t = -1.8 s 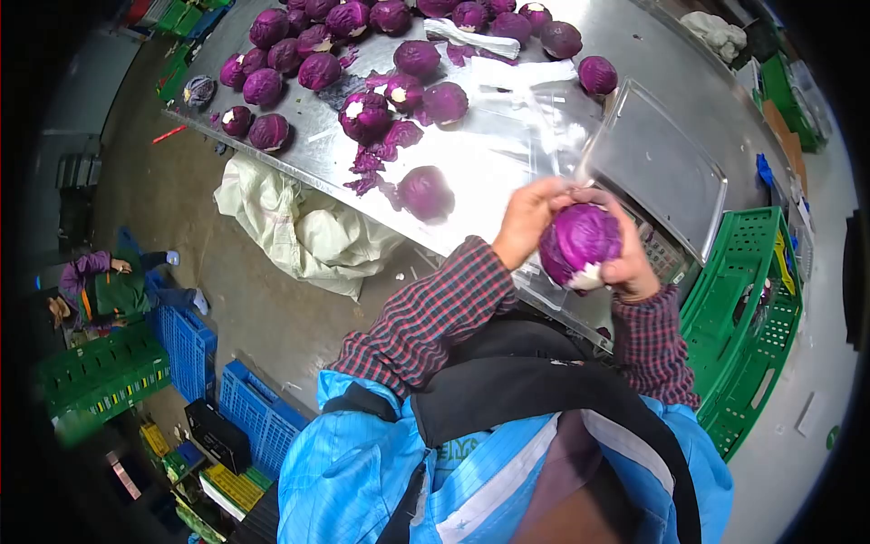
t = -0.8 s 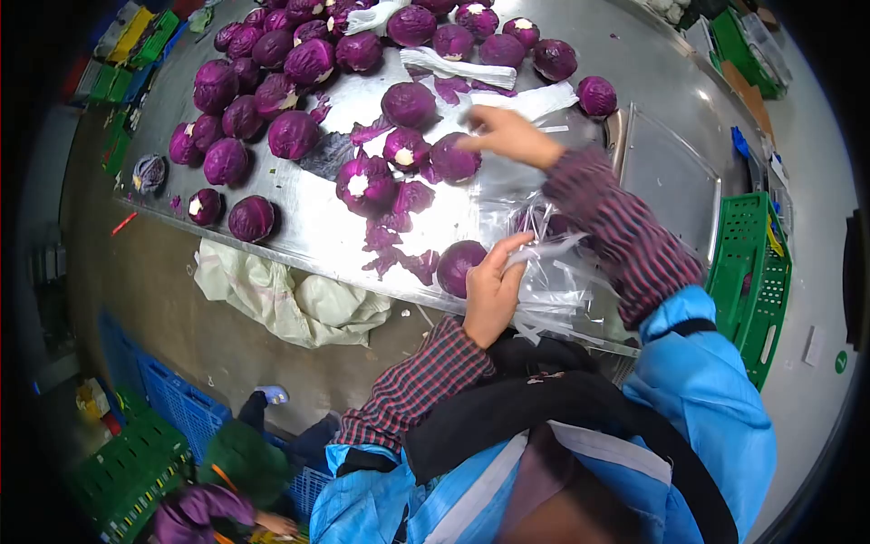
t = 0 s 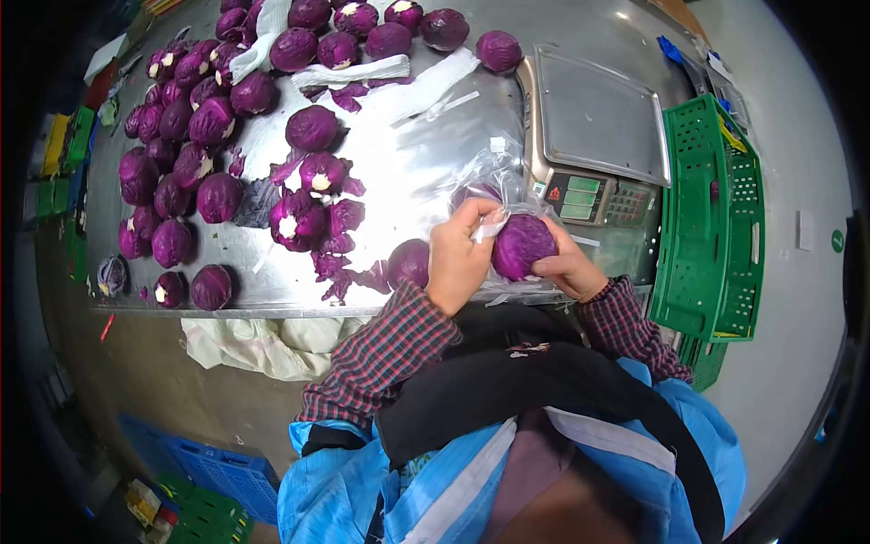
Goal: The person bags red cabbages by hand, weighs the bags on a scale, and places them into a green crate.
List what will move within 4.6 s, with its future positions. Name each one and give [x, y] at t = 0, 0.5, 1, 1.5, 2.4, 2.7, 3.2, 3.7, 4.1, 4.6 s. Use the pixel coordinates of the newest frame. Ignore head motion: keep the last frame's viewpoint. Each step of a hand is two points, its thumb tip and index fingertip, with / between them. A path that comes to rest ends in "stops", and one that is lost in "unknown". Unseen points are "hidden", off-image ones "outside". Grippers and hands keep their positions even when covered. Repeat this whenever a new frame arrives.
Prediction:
red cabbage: [474, 201] [463, 182] [451, 162] [451, 162] [451, 162] [451, 162] [451, 162] [451, 162] [510, 204] [500, 205]
red cabbage: [523, 246] [463, 161] [445, 200] [445, 200] [445, 200] [445, 200] [445, 200] [445, 200] [461, 219] hidden
clear plastic bag: [487, 193] [487, 177] [448, 192] [462, 174] [470, 190] [473, 190] [460, 185] [463, 181] [483, 172] [493, 214]
white adhesive backing strip: [489, 228] [560, 277] hidden hidden hidden hidden [668, 301] hidden hidden hidden
left hand: [498, 215]/[499, 207] [550, 286]/[549, 276] [415, 278]/[435, 282] [429, 175]/[442, 184] [449, 232]/[467, 239] [451, 234]/[471, 236] [407, 261]/[400, 246] [431, 221]/[423, 217] [387, 182]/[399, 196] [485, 240]/[479, 203]
right hand: [534, 275]/[514, 223] [458, 187]/[490, 125] [461, 219]/[446, 195] [427, 206]/[427, 198] [453, 283]/[456, 258] [457, 285]/[457, 269] [638, 303]/[630, 292] [470, 144]/[464, 142] [560, 117]/[553, 145] [534, 195]/[541, 194]

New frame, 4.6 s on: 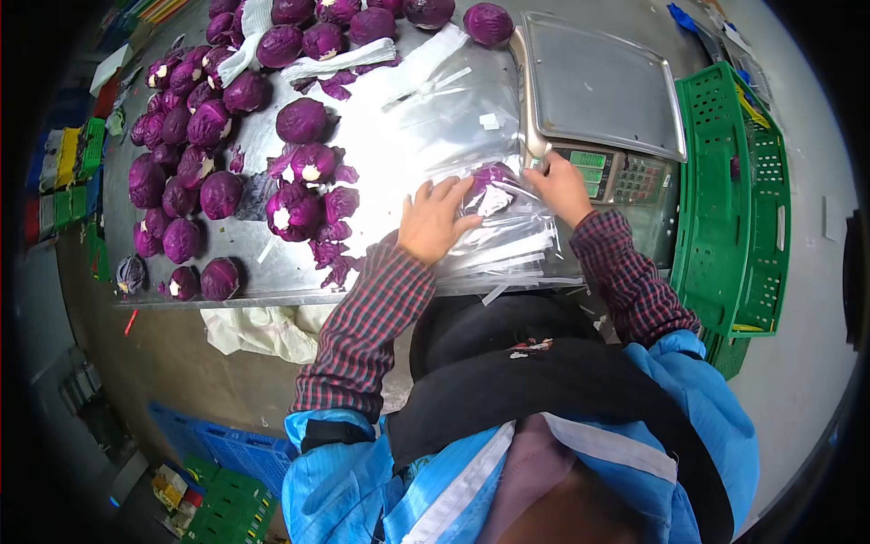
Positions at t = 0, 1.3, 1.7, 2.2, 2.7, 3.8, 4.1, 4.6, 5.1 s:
red cabbage: [493, 185] [640, 108] [640, 108] [616, 109] [745, 135] [744, 164] [713, 147] hidden hidden
red cabbage: hidden [595, 78] [595, 78] [593, 79] [768, 88] [736, 114] [730, 119] hidden hidden
clear plastic bag: [487, 194] [622, 91] [622, 91] [621, 84] [759, 113] [742, 153] [720, 134] [729, 145] hidden
clear bag of red cabbages: hidden [739, 144] [739, 144] [739, 144] [739, 144] [757, 149] [748, 147] [748, 147] hidden
left hand: [476, 222]/[469, 183] [573, 71]/[544, 55] [557, 83]/[539, 66] [602, 86]/[566, 65] [784, 106]/[764, 65] [749, 153]/[748, 149] [724, 149]/[719, 137] [742, 180]/[747, 170] [474, 229]/[468, 225]
right hand: [532, 172]/[541, 171] [704, 104]/[691, 103] [734, 147]/[733, 136] [636, 84]/[618, 68] [781, 110]/[769, 98] [762, 163]/[767, 159] [741, 154]/[737, 160] [752, 153]/[755, 150] [629, 88]/[616, 71]

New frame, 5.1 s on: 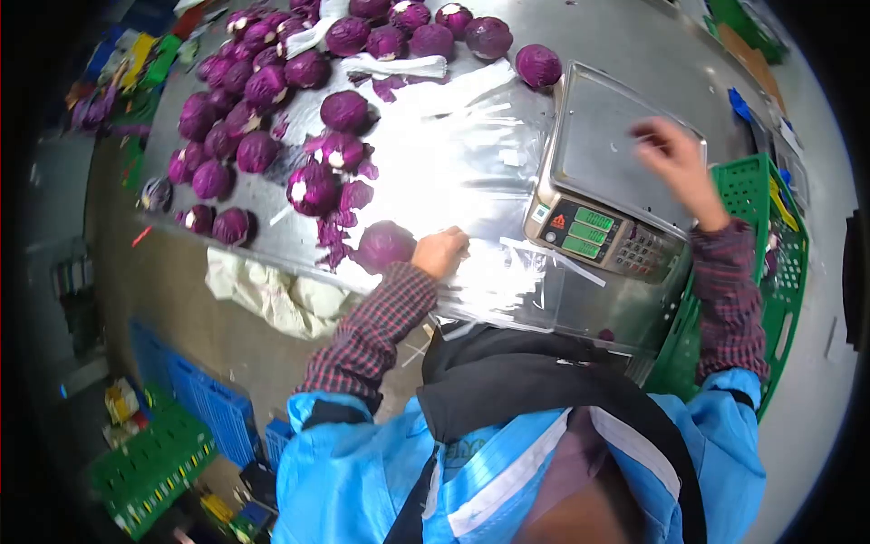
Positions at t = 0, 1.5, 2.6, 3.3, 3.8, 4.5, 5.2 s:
red cabbage: [538, 65] [529, 57] [450, 173] [381, 140] [368, 116] [348, 171] [573, 96]
red cabbage: [453, 19] [453, 19] [453, 19] [453, 19] [449, 7] [518, 41] [611, 110]
clear plastic bag: [496, 252] [444, 124] [461, 151] [411, 148] [384, 119] [368, 166] [584, 125]
white adhesive backing strip: hidden hidden hidden [404, 197] [375, 177] [471, 188] [594, 214]
left hand: [467, 255]/[462, 250] [344, 128]/[342, 120] [389, 212]/[382, 198] [365, 156]/[367, 150] [349, 145]/[347, 138] [389, 208]/[388, 192] [553, 171]/[565, 157]
right hand: [641, 152]/[635, 133] [520, 62]/[518, 25] [465, 147]/[442, 153] [416, 114]/[412, 124] [442, 17]/outside [359, 191]/[356, 136] [611, 132]/[605, 78]

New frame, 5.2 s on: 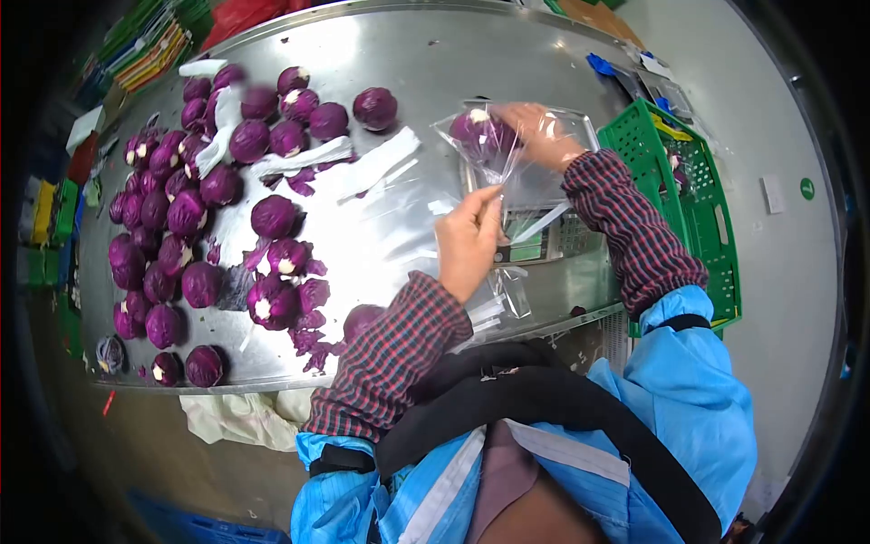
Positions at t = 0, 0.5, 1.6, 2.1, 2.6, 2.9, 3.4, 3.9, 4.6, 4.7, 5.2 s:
red cabbage: [476, 133] [490, 130] [490, 130] [490, 130] [490, 130] [490, 130] [490, 130] [496, 126] [408, 306] [407, 312] [427, 327]
red cabbage: [508, 132] [536, 130] [536, 130] [536, 130] [536, 130] [536, 130] [536, 130] [538, 130] [446, 279] [448, 292] [497, 256]
clear plastic bag: [500, 156] [574, 175] [548, 167] [551, 168] [548, 161] [523, 153] [523, 152] [531, 131] [436, 301] [440, 303] [454, 311]
white adhesive backing strip: [541, 223] [583, 232] [554, 236] [647, 253] [730, 272] [767, 284] hidden hidden hidden hidden hidden
left hand: [499, 205]/[502, 190] [456, 244]/[432, 215] [516, 177]/[517, 195] [534, 196]/[537, 212] [519, 197]/[517, 209] [526, 186]/[518, 207] [448, 221]/[438, 197] [505, 149]/[505, 134] [388, 317]/[380, 314] [425, 313]/[406, 294] [436, 347]/[410, 303]
right hand: [516, 151]/[498, 108] [652, 223]/[649, 202] [568, 205]/[566, 192] [544, 239]/[544, 220] [538, 241]/[548, 225] [792, 326]/[784, 320] [620, 296]/[623, 277] [577, 159]/[576, 127] [496, 248]/[492, 264] [489, 262]/[488, 276] [449, 328]/[426, 293]

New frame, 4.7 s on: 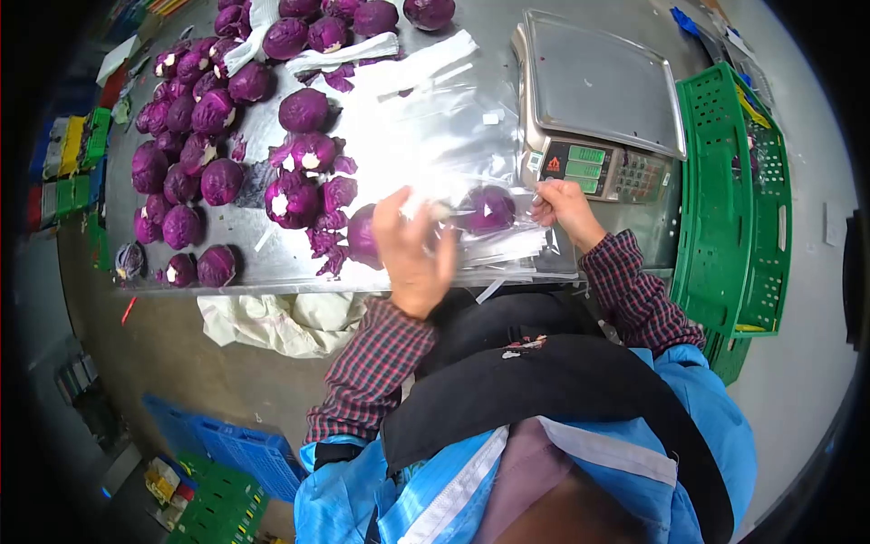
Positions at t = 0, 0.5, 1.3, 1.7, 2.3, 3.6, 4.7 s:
red cabbage: [438, 224] [457, 244] [692, 188] [788, 208] [744, 205] hidden hidden
red cabbage: [488, 209] [548, 178] [676, 119] [776, 156] hidden hidden hidden
dark red cabbage: [428, 10] [428, 10] [428, 10] [428, 10] [428, 10] [430, 9] [465, 149]
clear plastic bag: [476, 220] [491, 231] [684, 153] [783, 173] [745, 187] hidden hidden
clear plastic bag: hidden hidden [706, 225] [675, 214] [609, 169] [363, 144] [408, 156]
left hand: [454, 224]/[434, 198] [464, 268]/[442, 213] [720, 141]/[694, 103] [685, 179]/[683, 175] [623, 124]/[614, 129] [276, 175]/[275, 174] [440, 214]/[449, 180]
right hand: [539, 184]/[535, 200] [481, 250]/[462, 205] [737, 169]/[693, 117] [799, 193]/[787, 165] [755, 165]/[764, 159] [410, 16]/outside [464, 126]/[432, 134]

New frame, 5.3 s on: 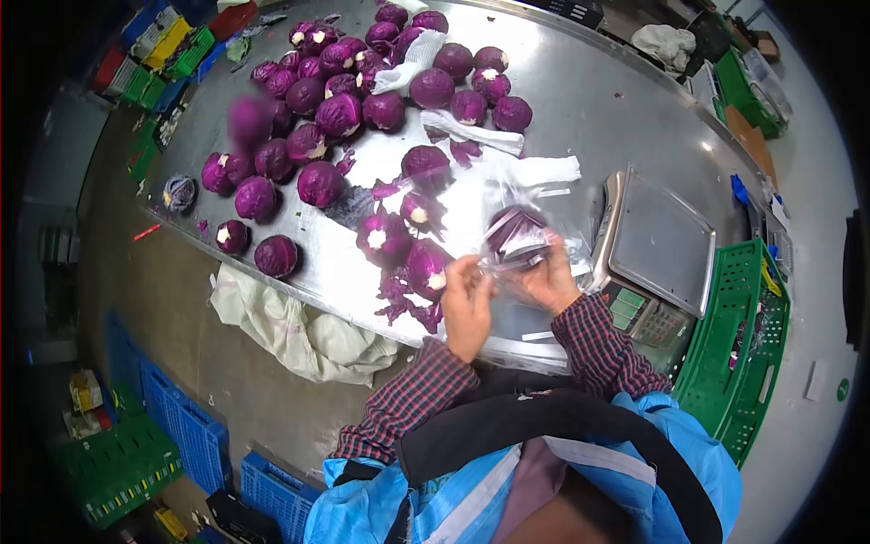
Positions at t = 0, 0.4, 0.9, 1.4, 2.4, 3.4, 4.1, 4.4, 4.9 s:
dark red cabbage: [518, 235] [483, 206] [483, 206] [483, 206] [483, 206] [458, 205] [536, 221] stops
red cabbage with white stem: [491, 86] [491, 86] [488, 83] [569, 94] [520, 100] stops
red cabbage: [511, 114] [511, 114] [511, 114] [511, 114] [501, 117] [446, 228] [507, 253] stops
clear plastic bag: [527, 238] [500, 213] [466, 192] [492, 202] [480, 211] [460, 232] [526, 268] [539, 275] [540, 268]
left hand: [490, 283]/[482, 266] [462, 228]/[464, 223] [434, 208]/[430, 183] [435, 214]/[454, 202] [448, 223]/[439, 199] [463, 265]/[470, 253] [457, 310]/[466, 309] [497, 306]/[497, 319] [507, 313]/[512, 319]
right hand: [551, 229]/[522, 221] [503, 210]/[488, 220] [478, 85]/[492, 68] [569, 75]/[570, 76] [488, 127]/[503, 98] [431, 237]/[463, 200] [526, 286]/[532, 264] [519, 342]/[523, 335] [506, 348]/[515, 341]

